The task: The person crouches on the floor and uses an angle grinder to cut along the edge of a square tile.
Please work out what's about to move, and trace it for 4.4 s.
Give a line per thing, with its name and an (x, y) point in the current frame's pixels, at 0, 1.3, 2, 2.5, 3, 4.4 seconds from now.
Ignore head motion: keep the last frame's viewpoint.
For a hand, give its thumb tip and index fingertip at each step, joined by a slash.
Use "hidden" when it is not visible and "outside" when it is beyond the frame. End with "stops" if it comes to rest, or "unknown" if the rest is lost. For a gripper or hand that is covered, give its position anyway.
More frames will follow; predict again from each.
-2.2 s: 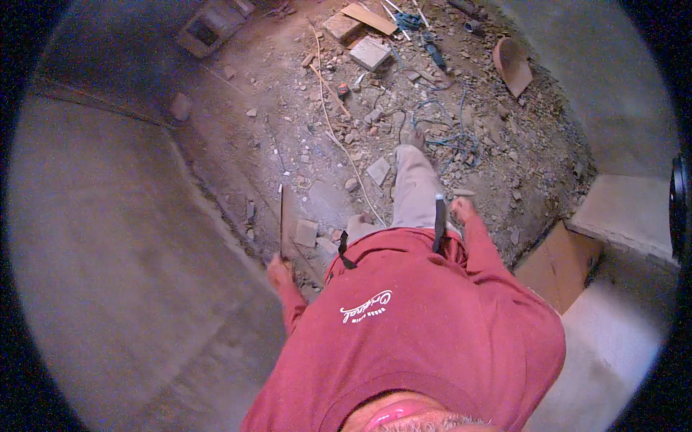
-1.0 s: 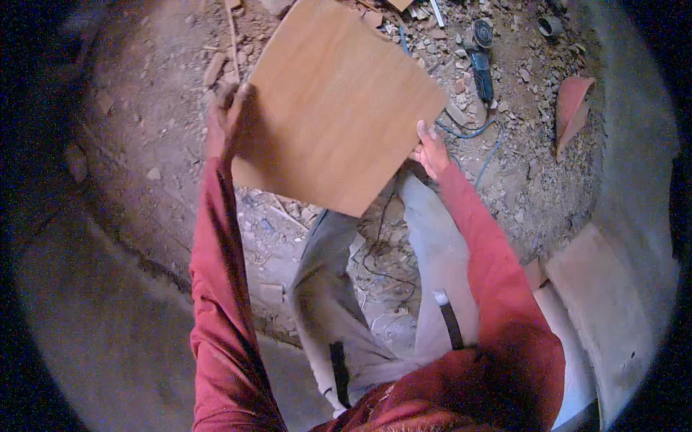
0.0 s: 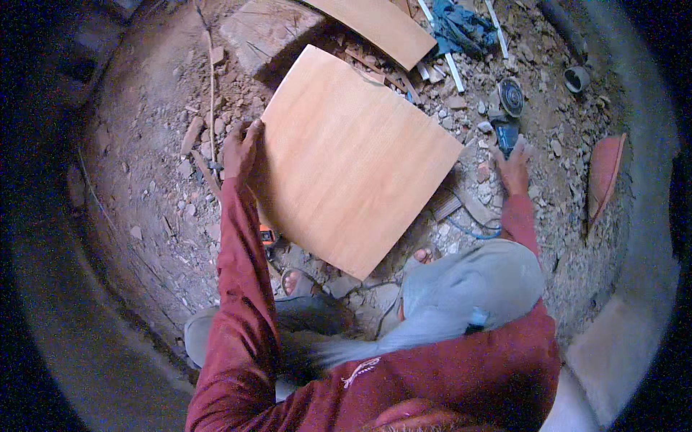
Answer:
square wood-grain tile: (353, 158) (333, 165) stops
blue angle grinder: (506, 125) (497, 204) (491, 189) (491, 205) (447, 154) (347, 98)
left hand: (254, 122)/(253, 124) (475, 227)/(455, 162) (484, 219)/(456, 181) (483, 225)/(483, 198) (315, 164)/(278, 150) (286, 195)/(253, 199)
right hand: (497, 146)/(520, 135) (526, 145)/(470, 136) (518, 137)/(472, 132) (490, 188)/(458, 150) (451, 146)/(426, 124) (340, 129)/(359, 82)

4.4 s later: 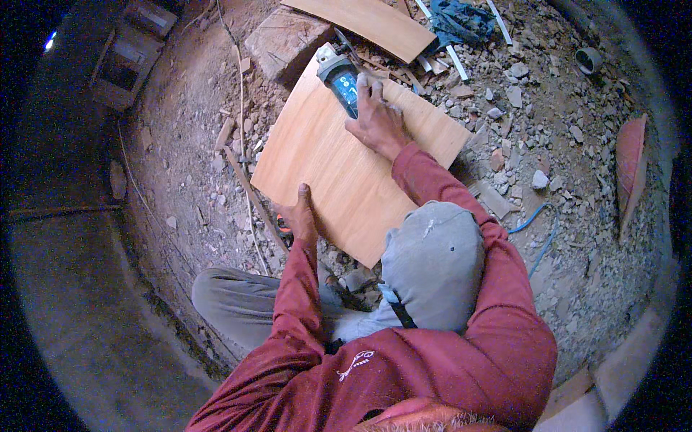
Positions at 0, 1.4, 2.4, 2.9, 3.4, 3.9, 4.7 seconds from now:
blue angle grinder: (348, 89) (344, 88) (348, 92) (349, 93) (353, 94) (354, 96) (357, 100)
right hand: (350, 120)/(364, 77) (343, 119)/(363, 73) (348, 122)/(363, 77) (349, 124)/(365, 79) (355, 125)/(370, 81) (356, 127)/(371, 82) (359, 131)/(372, 85)

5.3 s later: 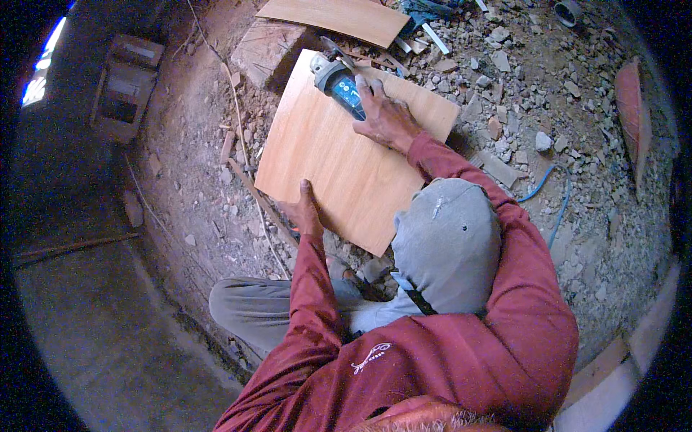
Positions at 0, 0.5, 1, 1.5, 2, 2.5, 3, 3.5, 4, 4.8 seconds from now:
square wood-grain tile: (349, 151) (349, 147) (352, 145) (353, 144) (354, 151) (369, 145) (372, 150) (369, 134) (377, 127) (376, 137)
blue angle grinder: (349, 93) (461, 60) (454, 84) (461, 102) (469, 92) (481, 87) (395, 75) (433, 59) (436, 22) (477, 39)
left hand: (306, 181)/(280, 186) (297, 166)/(271, 164) (305, 183)/(289, 189) (307, 181)/(291, 190) (308, 202)/(300, 216) (287, 139)/(279, 149) (314, 170)/(319, 184) (297, 142)/(298, 145) (293, 107)/(292, 108) (321, 84)/(302, 80)
right hand: (356, 123)/(361, 76) (458, 97)/(452, 69) (455, 117)/(462, 71) (460, 132)/(465, 95) (468, 98)/(461, 97) (482, 84)/(470, 100) (384, 75)/(388, 75) (426, 86)/(435, 62) (416, 44)/(420, 11) (467, 58)/(464, 35)

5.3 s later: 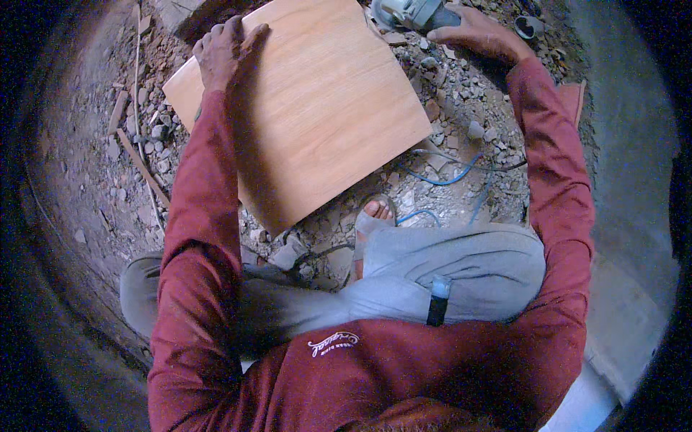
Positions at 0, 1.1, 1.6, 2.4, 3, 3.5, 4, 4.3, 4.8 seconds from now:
right hand: (432, 35)/(430, 22) (426, 34)/(432, 30) (428, 36)/(427, 33) (429, 35)/(442, 37) (433, 39)/(440, 31) (434, 41)/(427, 31) (438, 47)/(435, 29) (440, 48)/(433, 30) (435, 50)/(424, 29)

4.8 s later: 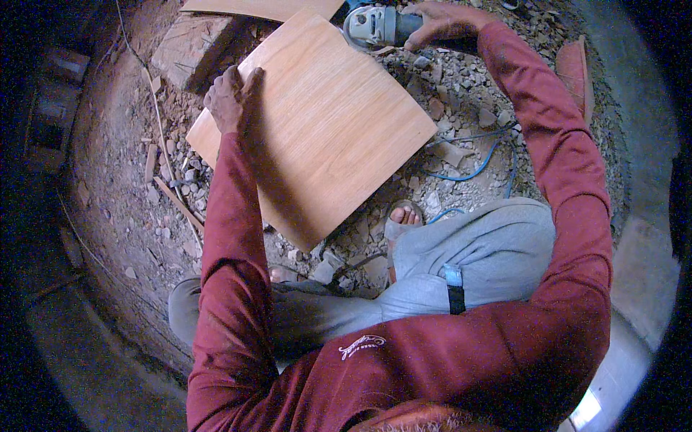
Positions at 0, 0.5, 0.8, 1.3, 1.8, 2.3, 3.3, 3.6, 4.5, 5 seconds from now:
blue angle grinder: (409, 27) (414, 29) (417, 30) (414, 32) (420, 35) (420, 36) (414, 33) (412, 31) (411, 28) (409, 23)
right hand: (410, 49)/(399, 31) (416, 51)/(401, 31) (416, 55)/(401, 33) (423, 56)/(402, 24) (425, 58)/(403, 27) (427, 59)/(407, 26) (417, 58)/(401, 26) (413, 55)/(400, 28) (404, 44)/(399, 28) (399, 38)/(401, 28)

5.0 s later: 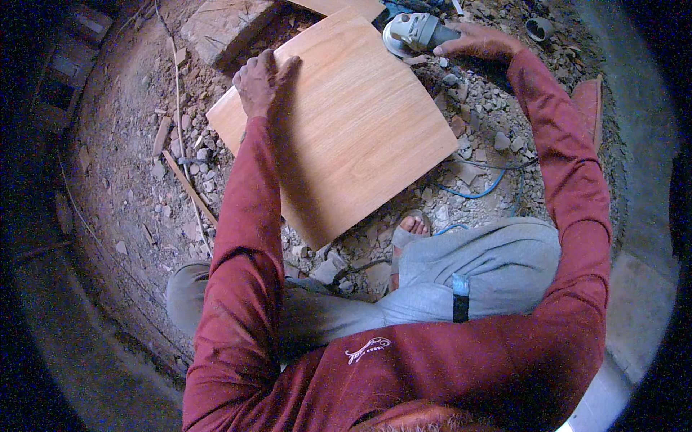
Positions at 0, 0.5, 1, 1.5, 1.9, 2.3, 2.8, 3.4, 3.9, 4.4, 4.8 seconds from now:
square wood-grain tile: (334, 125) (332, 126) (335, 126) (335, 127) (331, 126) (331, 127) (331, 126) (329, 127) (337, 126) (318, 117) (325, 123)
blue angle grinder: (446, 40) (444, 38) (451, 46) (449, 45) (446, 41) (445, 41) (444, 40) (441, 39) (461, 46) (487, 56) (502, 77)
left hand: (294, 61)/(271, 55) (291, 62)/(270, 61) (289, 63)/(271, 55) (291, 63)/(271, 57) (294, 62)/(271, 53) (294, 62)/(271, 53) (294, 62)/(271, 53) (293, 61)/(269, 52) (296, 61)/(271, 62) (283, 28)/(284, 22) (288, 41)/(283, 37)
right hand: (436, 53)/(436, 44) (434, 48)/(438, 40) (428, 34)/(431, 43) (423, 32)/(425, 42) (420, 30)/(424, 41) (420, 30)/(424, 40) (418, 29)/(421, 38) (416, 28)/(421, 38) (443, 50)/(448, 47) (473, 64)/(478, 55) (488, 91)/(496, 64)

